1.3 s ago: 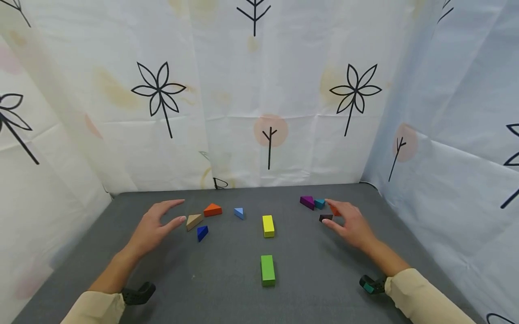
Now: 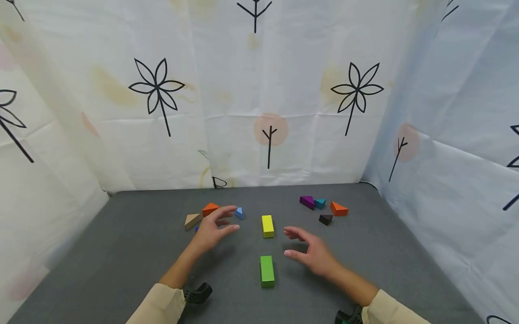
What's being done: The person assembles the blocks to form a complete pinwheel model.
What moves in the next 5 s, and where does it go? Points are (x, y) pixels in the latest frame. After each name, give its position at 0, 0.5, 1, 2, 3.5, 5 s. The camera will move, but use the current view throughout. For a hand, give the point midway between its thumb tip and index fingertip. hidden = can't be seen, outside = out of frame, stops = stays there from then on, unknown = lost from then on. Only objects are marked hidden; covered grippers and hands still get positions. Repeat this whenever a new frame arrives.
green rectangular block: (267, 271) (267, 271) (267, 271) (267, 270) (268, 254) (264, 254)
left hand: (235, 218) (251, 223) (261, 225) (264, 226) (257, 232) (266, 245)
right hand: (284, 243) (274, 257) (268, 267) (266, 270) (269, 254) (265, 256)

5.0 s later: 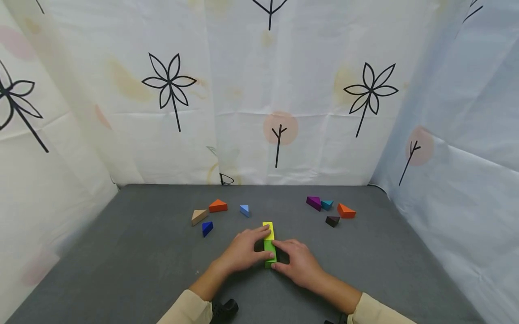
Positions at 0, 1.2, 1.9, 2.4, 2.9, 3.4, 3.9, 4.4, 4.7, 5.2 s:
teal triangular block: (327, 204) (327, 204) (327, 204) (327, 203) (325, 204) (324, 199) (317, 192) (305, 196) (298, 200) (287, 204)
right hand: (271, 255) (294, 231) (317, 206) (324, 203) (325, 203) (324, 199) (318, 194) (304, 197) (297, 201) (286, 206)

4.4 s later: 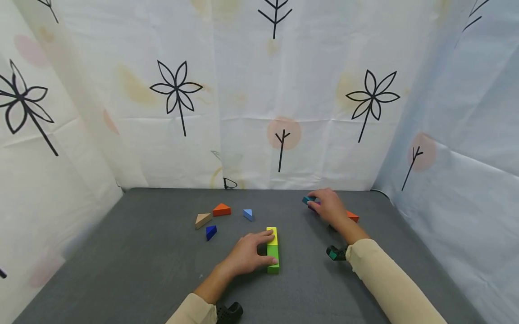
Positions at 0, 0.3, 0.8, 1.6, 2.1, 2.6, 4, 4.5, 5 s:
teal triangular block: (308, 200) (302, 204) (291, 207) (279, 216) (276, 217) (276, 219) (269, 224) stops
right hand: (307, 201) (300, 205) (290, 209) (275, 218) (273, 219) (275, 218) (269, 224) (271, 219) (289, 206)

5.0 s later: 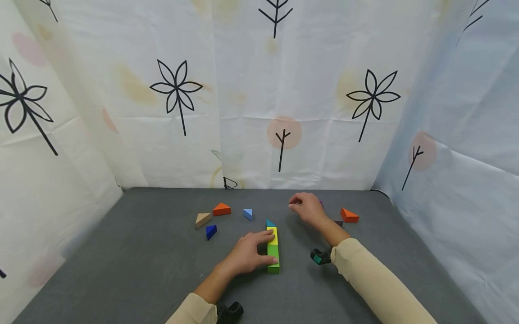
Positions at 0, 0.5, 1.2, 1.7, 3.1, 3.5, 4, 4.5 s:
purple triangular block: (322, 205) (322, 205) (317, 206) (316, 209) (284, 208) (279, 214) stops
right hand: (289, 206) (303, 206) (312, 210) (314, 209) (282, 210) (277, 215) stops

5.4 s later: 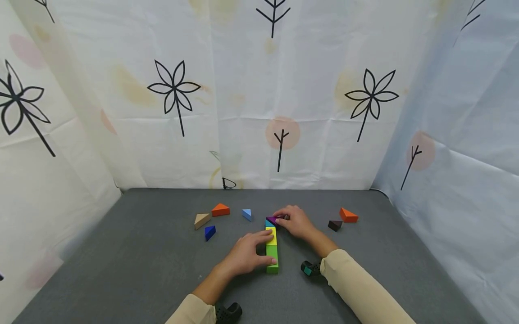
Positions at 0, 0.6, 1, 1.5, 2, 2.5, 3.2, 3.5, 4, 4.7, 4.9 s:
dark brown triangular block: hidden hidden hidden hidden hidden hidden (335, 223) (333, 221) (323, 215) (303, 208) (298, 207)
right hand: (273, 220) (273, 221) (274, 218) (284, 210) (302, 209) (321, 215) (331, 224) (330, 223) (320, 218) (300, 212) (295, 211)

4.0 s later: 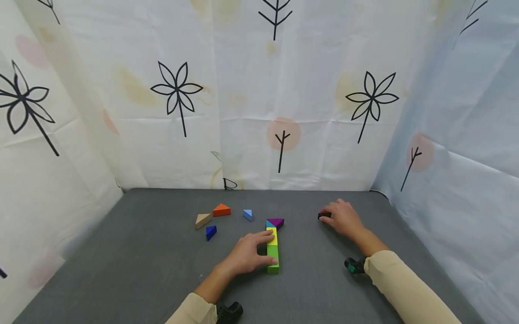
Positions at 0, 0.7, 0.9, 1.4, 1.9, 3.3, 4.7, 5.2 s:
dark brown triangular block: (324, 215) (304, 208) (299, 208) (285, 209) (279, 211) (271, 216) stops
right hand: (320, 218) (301, 212) (295, 212) (282, 212) (276, 214) (272, 213) (283, 204) (301, 200)

